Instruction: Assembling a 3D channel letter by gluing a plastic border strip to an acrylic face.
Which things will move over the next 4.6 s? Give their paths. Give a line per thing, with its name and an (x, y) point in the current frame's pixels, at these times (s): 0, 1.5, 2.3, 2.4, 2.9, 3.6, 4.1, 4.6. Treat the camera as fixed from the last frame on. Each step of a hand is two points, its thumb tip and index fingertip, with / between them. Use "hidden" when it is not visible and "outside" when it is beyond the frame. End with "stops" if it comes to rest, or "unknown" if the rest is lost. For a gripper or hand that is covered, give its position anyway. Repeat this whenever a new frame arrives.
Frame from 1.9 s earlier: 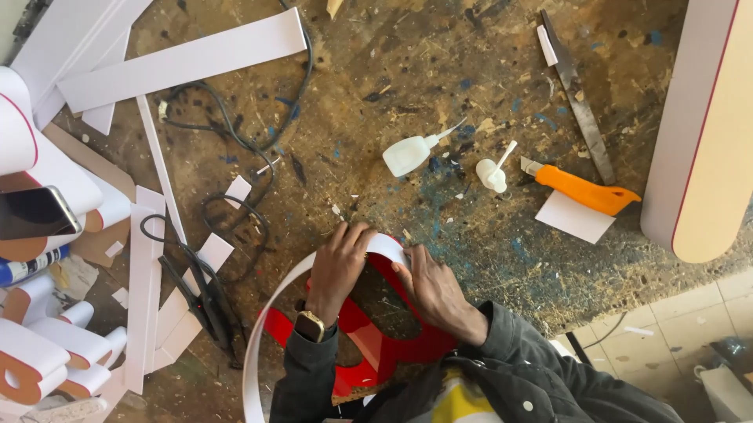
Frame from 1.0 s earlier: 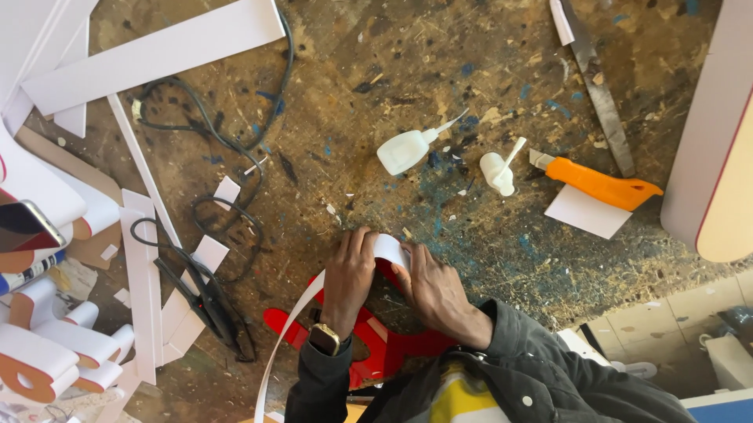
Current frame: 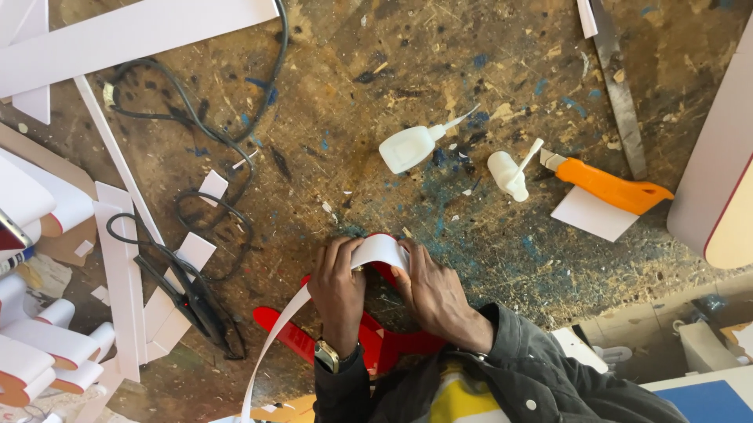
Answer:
red acrylic letter m: (372, 336) (358, 346) (353, 340) (352, 335) (360, 326) (359, 330) (358, 348) (363, 351)
long white plastic border strip: (289, 313) (273, 321) (276, 297) (275, 289) (287, 300) (291, 301) (279, 310) (279, 319)
left hand: (352, 259)/(361, 243) (349, 261)/(363, 244) (368, 252)/(381, 242) (368, 247)/(378, 240) (372, 250)/(377, 238) (374, 244)/(373, 241) (362, 254)/(362, 243) (363, 257)/(361, 243)

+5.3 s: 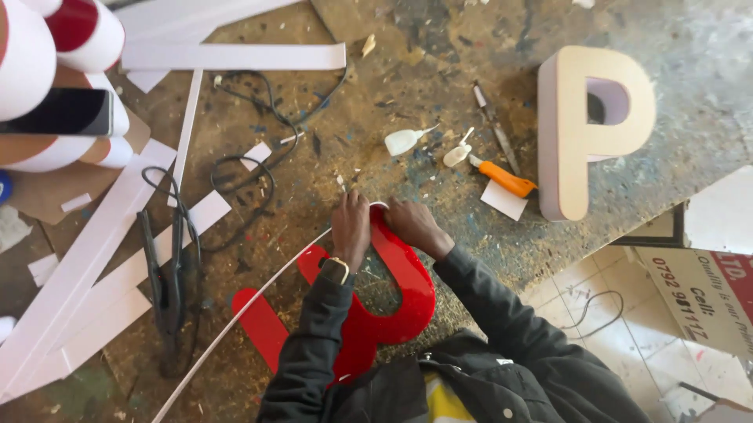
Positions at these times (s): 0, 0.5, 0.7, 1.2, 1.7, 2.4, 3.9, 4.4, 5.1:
long white plastic border strip: (273, 280) (266, 284) (262, 289) (257, 299) (261, 294) (259, 298) (264, 295) (257, 303) (246, 311)
white glue bottle with thin nozzle: (402, 141) (400, 142) (411, 155) (424, 257) (411, 253) (399, 244) (432, 177) stops
small white spray bottle: (456, 155) (456, 155) (456, 155) (456, 155) (456, 155) (456, 155) (456, 155) (456, 155) (424, 248)
right hand: (381, 213)/(393, 216) (397, 134)/(400, 131) (404, 164)/(411, 133) (414, 260)/(425, 249) (404, 252)/(414, 250) (392, 246)/(400, 241) (430, 187)/(452, 182) (454, 194)/(468, 174) (412, 247)/(417, 256)

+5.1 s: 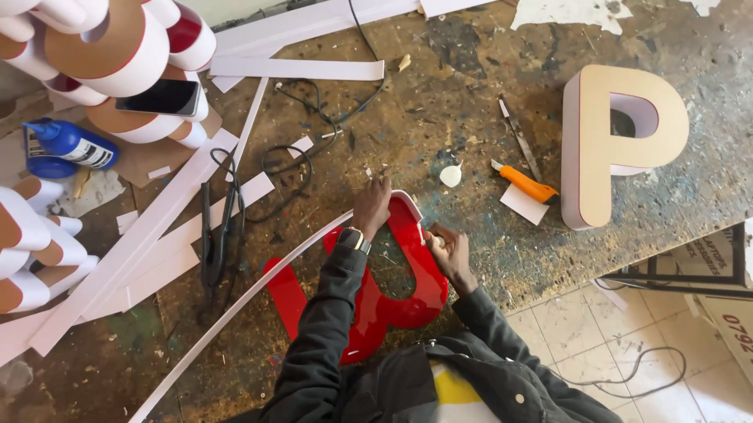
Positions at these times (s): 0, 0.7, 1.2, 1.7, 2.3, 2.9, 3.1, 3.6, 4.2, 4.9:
red acrylic letter m: (367, 296) (369, 292) (369, 295) (366, 289) (368, 296) (326, 257) (326, 256) (325, 249) (326, 238) (321, 239)
long white plastic border strip: (267, 277) (265, 279) (270, 273) (275, 267) (298, 297) (297, 283) (290, 283) (278, 292) (308, 259) (305, 268)
small white spray bottle: (435, 240) (438, 228) (451, 186) stops
left hand: (381, 200)/(386, 187) (382, 199)/(387, 188) (382, 204)/(385, 186) (376, 204)/(375, 199) (371, 211)/(363, 211) (370, 210)/(367, 211) (371, 215)/(368, 211) (372, 231)/(369, 220) (371, 247)/(371, 226) (382, 244)/(376, 224)
right hand: (421, 233)/(427, 245) (427, 219)/(435, 218) (419, 202)/(421, 206) (410, 198)/(416, 207) (406, 200)/(399, 204) (405, 205)/(395, 198) (403, 203)/(401, 203) (398, 200)/(395, 197) (400, 210)/(399, 206) (398, 208)/(400, 216)

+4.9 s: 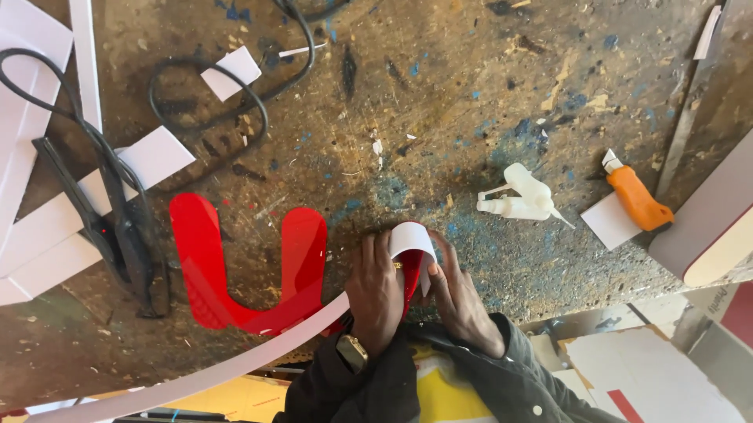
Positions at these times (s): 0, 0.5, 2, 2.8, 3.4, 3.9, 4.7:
long white plastic border strip: (282, 343) (276, 348) (310, 323) (314, 320) (315, 320) (316, 316) (316, 310)
white glue bottle with thin nozzle: (528, 187) (528, 187) (455, 296) (430, 276) (429, 266) (451, 281) (449, 138)
small white spray bottle: (518, 208) (518, 208) (518, 208) (518, 208) (518, 208) (518, 208) (502, 191)
left hand: (392, 259)/(387, 234) (390, 255)/(387, 234) (385, 239)/(388, 231) (388, 239)/(386, 232) (386, 239)/(385, 231) (392, 236)/(388, 231) (395, 240)/(388, 235)
right hand: (431, 264)/(427, 231) (431, 266)/(426, 229) (438, 305)/(451, 304) (423, 295)/(423, 295) (422, 287)/(420, 287) (437, 306)/(449, 307) (494, 218)/(505, 192)

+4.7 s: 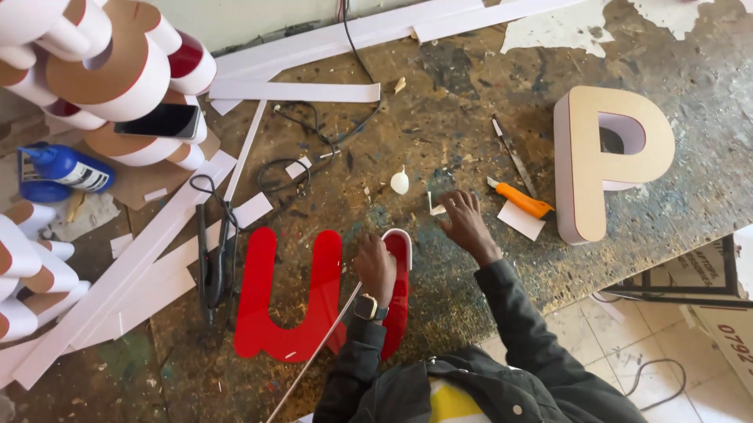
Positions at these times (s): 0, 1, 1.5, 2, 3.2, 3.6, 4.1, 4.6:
red acrylic letter m: (324, 288) (326, 290) (327, 290) (315, 260) (319, 253) (321, 262) (325, 265) (325, 269)
long white plastic border strip: (334, 325) (337, 328) (333, 332) (308, 322) (298, 312) (302, 329) (308, 342) (310, 340)
left hand: (385, 253)/(378, 247) (386, 252)/(378, 247) (385, 248)/(380, 246) (389, 252)/(389, 249) (387, 246)/(384, 253) (379, 271)/(376, 268) (380, 265)/(381, 270) (384, 270)/(382, 271)
right hand: (440, 222)/(436, 200) (426, 221)/(438, 216) (412, 242)/(410, 249) (416, 257)/(406, 267) (409, 250)/(411, 254) stops

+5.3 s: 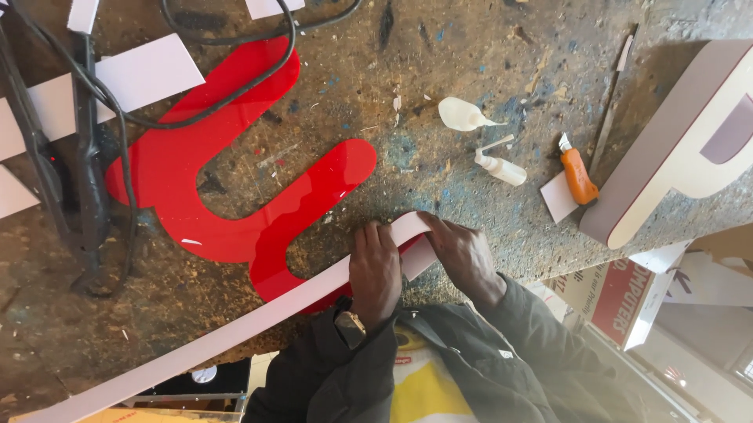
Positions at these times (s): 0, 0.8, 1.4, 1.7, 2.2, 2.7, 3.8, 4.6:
long white plastic border strip: (277, 311) (280, 307) (281, 315) (284, 318) (291, 325) (291, 315) (291, 335) (289, 336)
left hand: (388, 236)/(385, 241) (384, 240)/(383, 233) (382, 237)/(380, 239) (386, 240)/(383, 246) (381, 243)/(382, 250) (385, 237)/(379, 238) (383, 245)/(380, 249) (392, 253)/(379, 245)
right hand: (428, 231)/(419, 217) (411, 286)/(418, 209) (407, 285)/(416, 211) (406, 282)/(415, 209) (423, 237)/(413, 215) (415, 220)/(416, 222) (435, 234)/(415, 213) (436, 231)/(417, 210)

